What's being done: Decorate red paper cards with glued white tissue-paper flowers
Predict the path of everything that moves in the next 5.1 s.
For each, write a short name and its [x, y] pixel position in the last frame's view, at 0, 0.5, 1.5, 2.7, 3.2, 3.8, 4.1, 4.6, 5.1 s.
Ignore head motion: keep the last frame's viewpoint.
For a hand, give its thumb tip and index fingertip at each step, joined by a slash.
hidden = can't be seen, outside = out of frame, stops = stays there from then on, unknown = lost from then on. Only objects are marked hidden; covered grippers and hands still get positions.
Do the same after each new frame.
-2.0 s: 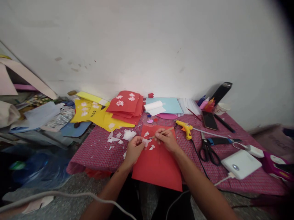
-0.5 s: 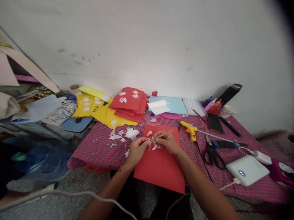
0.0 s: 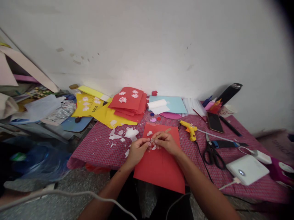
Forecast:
tan pen-like craft tool: [163, 134] [163, 133] [161, 133] [170, 128] [169, 129] [170, 129] [167, 133] [166, 133] [164, 133]
white tissue-paper piece: hidden hidden hidden hidden [135, 140] [144, 138] [150, 140] stops
left hand: [150, 143]/[151, 142] [149, 142]/[151, 142] [151, 143]/[152, 142] [146, 144]/[149, 142] [131, 141]/[139, 135] [144, 138]/[144, 139] [150, 139]/[149, 138] [150, 141]/[149, 138] [150, 142]/[151, 139]
right hand: [155, 141]/[153, 140] [155, 139]/[154, 138] [155, 137]/[155, 138] [165, 129]/[164, 131] [163, 130]/[163, 131] [165, 130]/[164, 131] [160, 134]/[159, 136] stops

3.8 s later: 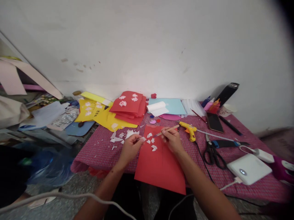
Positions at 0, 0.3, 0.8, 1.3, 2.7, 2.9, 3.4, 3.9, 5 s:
tan pen-like craft tool: [168, 130] [165, 134] [164, 134] [163, 134] [161, 134] [162, 135] [161, 135] [161, 135] [163, 134]
white tissue-paper piece: [143, 139] [149, 142] [149, 142] [150, 143] [152, 141] [153, 141] [152, 142] [153, 143] [150, 147]
left hand: [143, 139]/[143, 141] [149, 140]/[148, 139] [149, 142]/[148, 140] [149, 143]/[150, 141] [150, 145]/[151, 142] [152, 147]/[153, 143] [152, 148]/[154, 143] [151, 147]/[153, 143] [149, 145]/[149, 146]
right hand: [163, 131]/[162, 132] [159, 135]/[158, 137] [156, 136]/[156, 139] [157, 136]/[157, 137] [154, 139]/[154, 140] [153, 140]/[156, 141] [153, 141]/[154, 142] [154, 138]/[155, 142] [157, 134]/[158, 138]

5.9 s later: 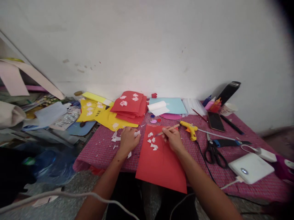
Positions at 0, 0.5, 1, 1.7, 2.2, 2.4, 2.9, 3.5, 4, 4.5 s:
tan pen-like craft tool: [168, 130] [167, 131] [164, 132] [164, 132] [164, 132] [164, 133] stops
white tissue-paper piece: [137, 133] [139, 135] [149, 141] [150, 141] [151, 141] [151, 142] [150, 141] [152, 141] stops
left hand: [139, 134]/[138, 132] [137, 135]/[136, 136] [148, 140]/[148, 141] [148, 141]/[148, 141] [149, 142]/[148, 140] [150, 141]/[149, 140] [149, 141]/[149, 141] [149, 141]/[150, 141] [150, 142]/[151, 142] [151, 144]/[152, 145]
right hand: [163, 129]/[164, 133] [162, 130]/[161, 134] [159, 132]/[157, 135] [159, 132]/[158, 135] [158, 133]/[157, 136] [157, 135]/[156, 138] [157, 136]/[157, 136] [156, 137]/[156, 139] stops

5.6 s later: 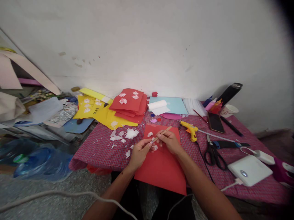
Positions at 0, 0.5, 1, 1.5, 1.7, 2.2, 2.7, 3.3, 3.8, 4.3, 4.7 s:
tan pen-like craft tool: [163, 133] [163, 133] [169, 129] [170, 130] [168, 130] [167, 131] stops
white tissue-paper piece: hidden hidden hidden hidden hidden [124, 135] [134, 136] [148, 138] [150, 139] stops
left hand: [151, 144]/[153, 141] [151, 143]/[152, 142] [146, 139]/[146, 138] [133, 137]/[137, 133] [130, 135]/[133, 132] [125, 136]/[129, 133] unknown
right hand: [158, 135]/[158, 137] [158, 135]/[157, 138] [165, 128]/[165, 132] [166, 128]/[165, 132] [164, 129]/[164, 132] [163, 130]/[163, 134] stops

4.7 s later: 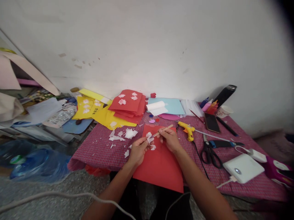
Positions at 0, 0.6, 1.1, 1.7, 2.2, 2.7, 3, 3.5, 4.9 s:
left hand: [150, 141]/[150, 137] [150, 141]/[149, 140] [152, 142]/[152, 141] [151, 142]/[152, 142] [151, 142]/[153, 142] [149, 141]/[151, 139] [147, 139]/[150, 138] [151, 142]/[152, 140] [129, 138]/[132, 134]
right hand: [160, 130]/[159, 133] [158, 133]/[157, 134] [158, 133]/[157, 136] [157, 136]/[156, 137] [155, 140]/[153, 139] [154, 139]/[154, 138] [156, 136]/[156, 136] [156, 134]/[157, 138] [162, 129]/[164, 134]

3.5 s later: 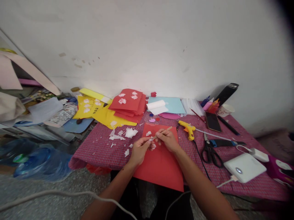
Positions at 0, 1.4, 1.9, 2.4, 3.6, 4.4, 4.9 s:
tan pen-like craft tool: [163, 133] [168, 130] [168, 130] [168, 130] [165, 131] [163, 130] [162, 129]
white tissue-paper piece: hidden hidden [129, 131] [129, 134] [146, 136] [152, 138] [152, 137]
left hand: [151, 141]/[152, 139] [129, 137]/[132, 133] unknown
right hand: [156, 133]/[157, 137] [162, 128]/[164, 133] [162, 129]/[162, 133] [161, 129]/[162, 133] [159, 131]/[159, 134] [154, 134]/[157, 138] [154, 133]/[157, 139]

